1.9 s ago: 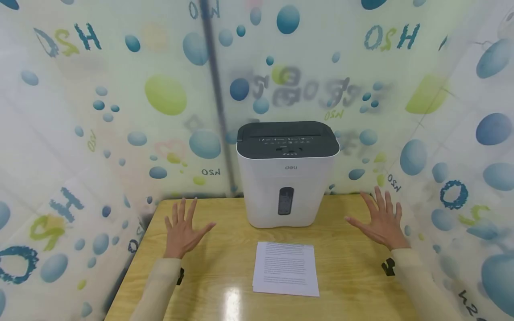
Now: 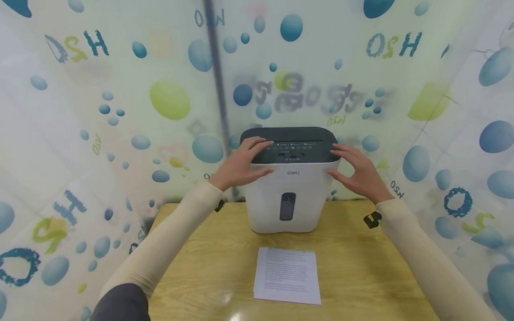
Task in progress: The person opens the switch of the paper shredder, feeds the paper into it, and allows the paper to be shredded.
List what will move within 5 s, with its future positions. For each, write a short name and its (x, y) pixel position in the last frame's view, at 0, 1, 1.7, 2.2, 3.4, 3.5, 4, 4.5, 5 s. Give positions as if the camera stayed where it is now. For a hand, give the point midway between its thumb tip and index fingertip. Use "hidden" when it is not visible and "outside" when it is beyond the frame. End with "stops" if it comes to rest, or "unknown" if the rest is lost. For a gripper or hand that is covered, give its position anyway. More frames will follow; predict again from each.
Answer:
left hand: (268, 156) (290, 159) (290, 164) (289, 164) (287, 164) (288, 163) (291, 161) (290, 160) (272, 149)

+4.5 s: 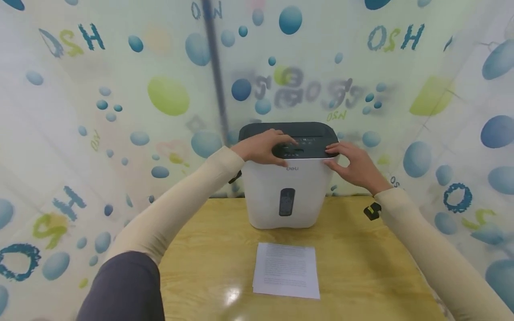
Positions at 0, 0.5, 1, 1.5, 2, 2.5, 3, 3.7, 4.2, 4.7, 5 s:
left hand: (289, 155) (271, 145) (235, 156) (224, 185) (227, 206) (238, 227) (254, 246) (269, 269) (268, 274) stops
right hand: (321, 159) (330, 157) (336, 168) (338, 188) (326, 207) (317, 225) (306, 243) (296, 259) (295, 265) stops

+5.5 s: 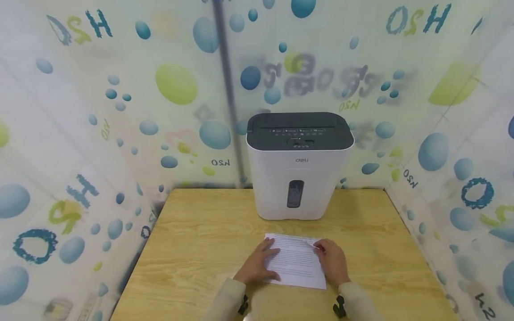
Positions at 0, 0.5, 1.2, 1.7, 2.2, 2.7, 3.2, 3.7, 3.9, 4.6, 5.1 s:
printed paper sheet: (294, 260) (293, 261) (293, 258) (292, 247) (292, 234) (295, 215) (298, 195) (301, 174) (303, 163) (305, 131) (305, 106)
left hand: (275, 263) (264, 242) (263, 237) (262, 228) (262, 215) (260, 199) (261, 177) (263, 156) (263, 145) (263, 110) (264, 87)
right hand: (311, 247) (313, 244) (315, 237) (316, 231) (320, 219) (323, 200) (331, 179) (337, 157) (340, 146) (346, 106) (345, 82)

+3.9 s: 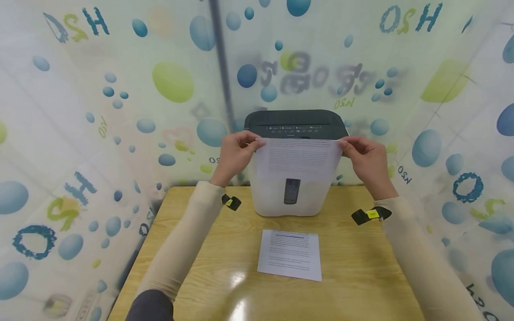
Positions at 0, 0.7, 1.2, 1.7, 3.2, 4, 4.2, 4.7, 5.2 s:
printed paper sheet: (299, 159) (300, 127) (301, 102) (298, 97) (296, 102) (295, 108) (296, 110) (295, 111) (294, 117)
left hand: (260, 142) (259, 107) (260, 84) (261, 78) (262, 86) (261, 98) (262, 101) (261, 103) (261, 106)
right hand: (335, 142) (341, 103) (339, 79) (334, 74) (327, 84) (324, 94) (323, 97) (324, 100) (323, 105)

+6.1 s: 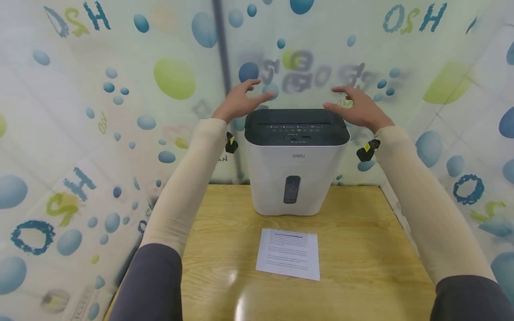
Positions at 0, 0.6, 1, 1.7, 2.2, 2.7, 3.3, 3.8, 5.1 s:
left hand: (262, 87) (242, 110) unknown
right hand: (326, 96) (336, 114) (340, 133) (344, 175) (331, 201) (314, 224) (298, 246) (299, 249) (302, 247)

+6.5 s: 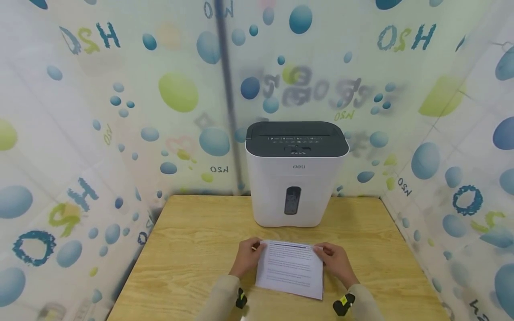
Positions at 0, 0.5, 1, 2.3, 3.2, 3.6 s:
printed paper sheet with bold heading line: (291, 268) (291, 263) (291, 254) (295, 213) (298, 184) (299, 167)
left hand: (261, 245) (260, 241) (260, 234) (262, 200) (263, 169) (262, 152)
right hand: (311, 249) (312, 244) (313, 236) (322, 199) (329, 169) (332, 153)

